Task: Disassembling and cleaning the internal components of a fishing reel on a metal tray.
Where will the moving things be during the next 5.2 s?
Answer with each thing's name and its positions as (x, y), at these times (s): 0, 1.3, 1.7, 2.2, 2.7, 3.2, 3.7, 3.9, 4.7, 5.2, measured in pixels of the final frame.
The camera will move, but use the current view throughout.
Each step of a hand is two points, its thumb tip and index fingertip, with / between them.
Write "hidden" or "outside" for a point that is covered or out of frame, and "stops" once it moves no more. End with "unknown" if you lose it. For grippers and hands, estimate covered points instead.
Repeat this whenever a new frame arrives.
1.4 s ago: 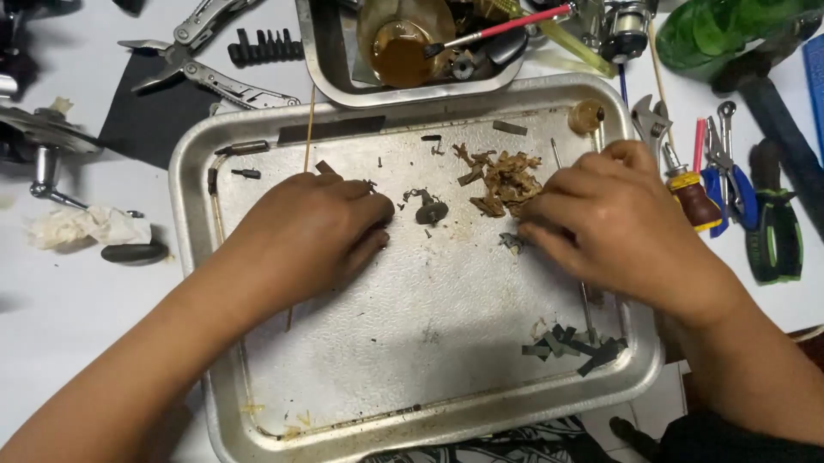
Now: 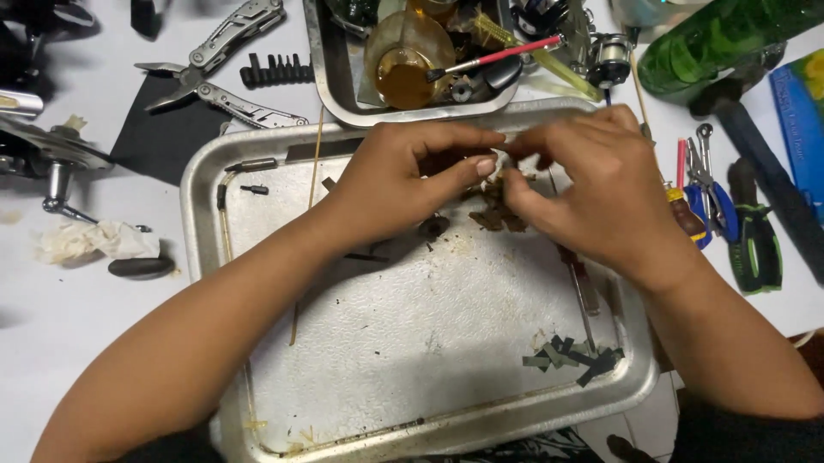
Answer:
small gray metal reel part: (498, 163) (432, 96) (424, 91) (380, 50) (373, 42) (373, 38) (374, 37) (375, 39) outside outside
red-handled brush: (500, 55) (500, 55) (500, 55) (464, 67) (462, 40) (461, 53) (446, 64) (459, 66) (454, 57) (447, 93)
crumpled brown-stained tissue: (496, 208) (489, 175) (489, 201) stops
left hand: (488, 167)/(504, 136) (418, 105)/(438, 71) (414, 98)/(434, 70) (370, 55)/(382, 23) (371, 62)/(375, 14) (373, 61)/(377, 18) (372, 59)/(373, 15) (372, 59)/(374, 20) outside outside
right hand: (512, 165)/(517, 154) (515, 152)/(514, 153) (521, 175)/(500, 166) (477, 76)/(475, 52) (469, 56)/(463, 23) (447, 70)/(432, 57) (418, 79)/(418, 62) (432, 85)/(431, 64) (430, 70)/(438, 52) (462, 151)/(457, 134)

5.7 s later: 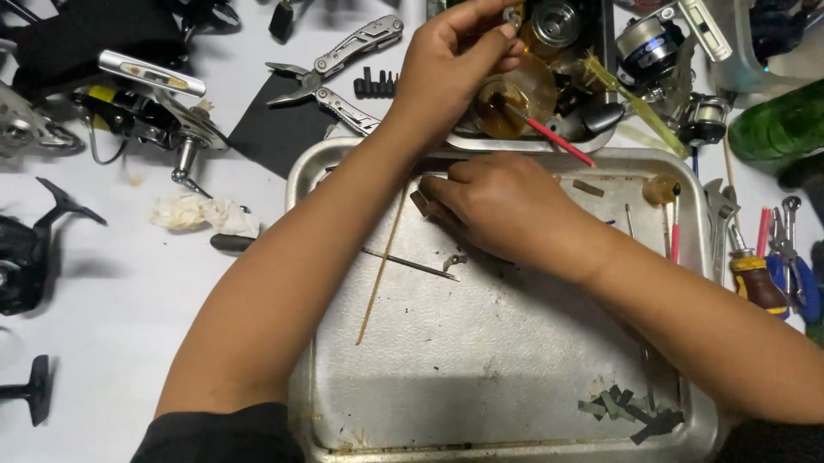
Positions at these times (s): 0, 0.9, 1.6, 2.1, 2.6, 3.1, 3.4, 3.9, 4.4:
small gray metal reel part: (512, 18) (512, 23) (524, 22) (542, 42) (543, 52) (550, 65) (558, 69) (555, 66) (552, 64)
small dark sandpaper strip: (503, 182) (503, 182) (581, 122) (561, 41) (556, 62) (557, 66) (564, 66) (561, 62) (559, 58)
small brown sandpaper strip: (421, 203) (543, 255) stops
left hand: (511, 29)/(518, 2) (516, 34)/(520, 25) (520, 31)/outside (536, 48)/(546, 10) (535, 62)/(546, 23) (545, 76)/(549, 36) (558, 79)/(563, 46) (556, 77)/(558, 49) (552, 77)/(556, 47)
right hand: (428, 202)/(444, 193) (536, 209)/(527, 183) (597, 127)/(585, 97) (570, 55)/(573, 32) (566, 71)/(567, 52) (559, 76)/(566, 50) (567, 70)/(574, 49) (569, 58)/(569, 47) (568, 56)/(569, 47)

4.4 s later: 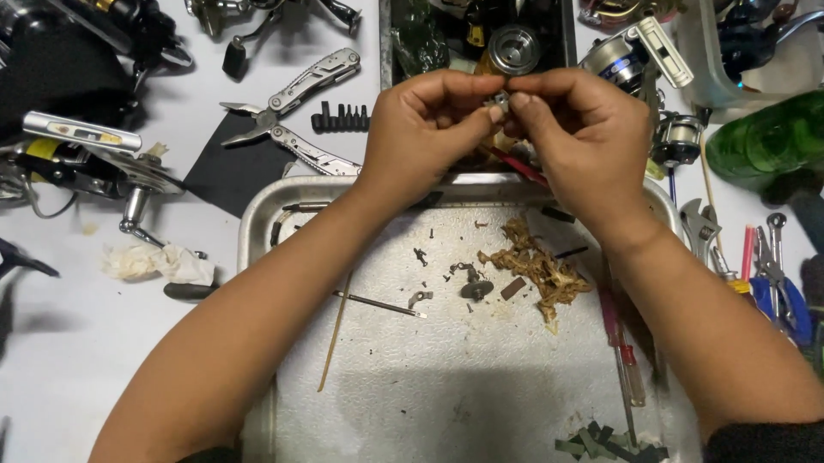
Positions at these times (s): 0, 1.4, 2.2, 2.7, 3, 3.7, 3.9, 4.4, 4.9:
small gray metal reel part: (500, 103) (504, 101) (506, 106) (510, 114) (512, 111) (507, 113) (516, 117) stops
left hand: (500, 116)/(502, 86) (500, 111)/(500, 86) (512, 120)/(510, 95) (512, 121)/(502, 113) (513, 119)/(505, 111) (509, 117)/(500, 107) (512, 122)/(505, 113) (515, 123)/(510, 114) (517, 124)/(511, 116)
right hand: (514, 95)/(515, 86) (518, 107)/(529, 69) (516, 101)/(516, 90) (518, 103)/(520, 99) (521, 105)/(529, 97) (515, 107)/(521, 100) (524, 93)/(530, 85) (519, 114)/(524, 103) (523, 99)/(526, 89)

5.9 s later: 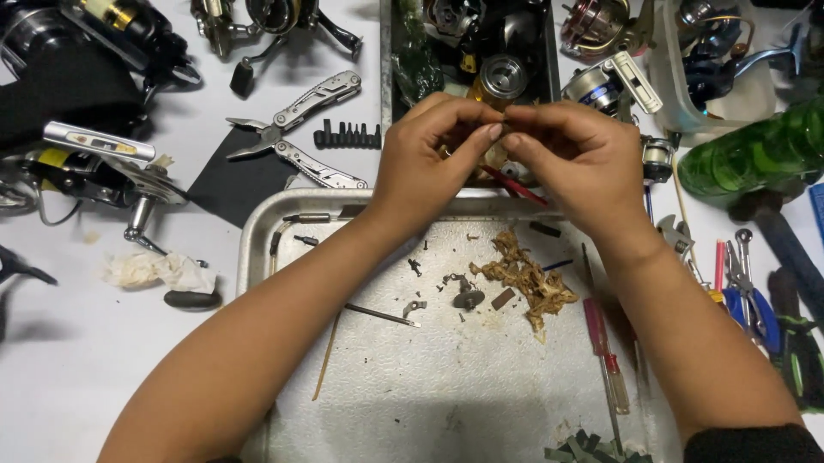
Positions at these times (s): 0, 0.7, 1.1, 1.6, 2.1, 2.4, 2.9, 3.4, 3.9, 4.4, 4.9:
small gray metal reel part: (498, 125) (487, 124) (481, 124) (482, 122) (485, 123) (484, 124) (483, 123) stops
small dark sandpaper strip: hidden (572, 99) (558, 345) stops
small brown sandpaper strip: (502, 298) (502, 298) (502, 298) (527, 298) (556, 281) (563, 278) (570, 249) (567, 260) (567, 262) (530, 104) (504, 116)
left hand: (498, 134)/(499, 120) (492, 135)/(500, 124) (496, 131)/(497, 111) (494, 129)/(495, 113) (498, 132)/(498, 114) (497, 134)/(498, 115) (500, 135)/(500, 116) (494, 133)/(496, 106) (491, 133)/(493, 107) (493, 130)/(497, 88) (485, 128)/(489, 82)
right hand: (506, 141)/(512, 111) (570, 106)/(587, 77) (539, 309)/(510, 287) (537, 309)/(534, 300) (565, 292)/(558, 277) (574, 288)/(570, 268) (568, 267)/(560, 225) (562, 267)/(573, 276) (568, 268)/(580, 270) (526, 124)/(533, 78) (506, 134)/(507, 101)

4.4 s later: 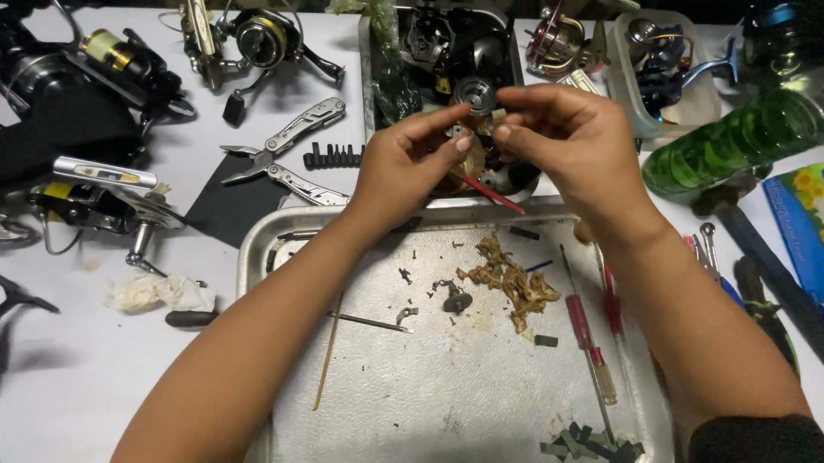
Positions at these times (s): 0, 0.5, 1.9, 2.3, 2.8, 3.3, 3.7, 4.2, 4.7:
small brown sandpaper strip: (498, 118) (477, 130) (475, 129) (471, 135) (473, 130) (473, 129) (473, 134) (473, 129) (475, 128)
left hand: (469, 143)/(470, 106) (462, 142)/(463, 101) (468, 144)/(470, 125) stops
right hand: (497, 136)/(500, 96) (481, 146)/(480, 118) (477, 134)/(474, 134) (473, 141)/(472, 138) (477, 138)/(475, 141) (477, 135)/(475, 138) (477, 140)/(477, 143) (477, 134)/(475, 138) (482, 131)/(480, 136)

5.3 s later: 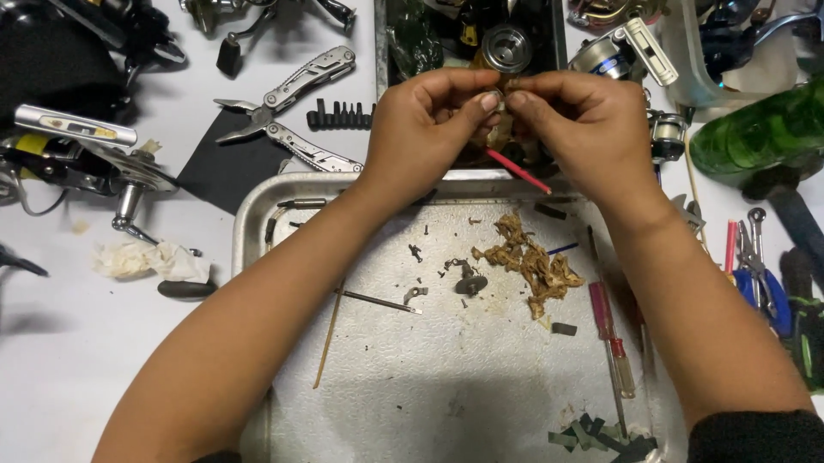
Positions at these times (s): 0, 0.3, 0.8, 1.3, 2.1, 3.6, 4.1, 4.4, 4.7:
small brown sandpaper strip: (509, 86) (506, 88) (500, 85) (499, 91) (496, 95) (500, 83) (545, 68) (533, 77) (523, 85)
left hand: (496, 102)/(497, 78) (496, 106)/(499, 80) (495, 105)/(499, 75) (494, 104)/(496, 69) (491, 99)/(493, 66) (494, 98)/(495, 85) (482, 85)/(495, 73) (478, 82)/(495, 70) (487, 97)/(493, 69)
right hand: (513, 99)/(510, 90) (508, 97)/(506, 97) (509, 83)/(504, 77) (508, 96)/(506, 89) (506, 97)/(501, 92) (505, 84)/(513, 80) (549, 67)/(561, 58) (536, 86)/(542, 71) (522, 101)/(529, 64)

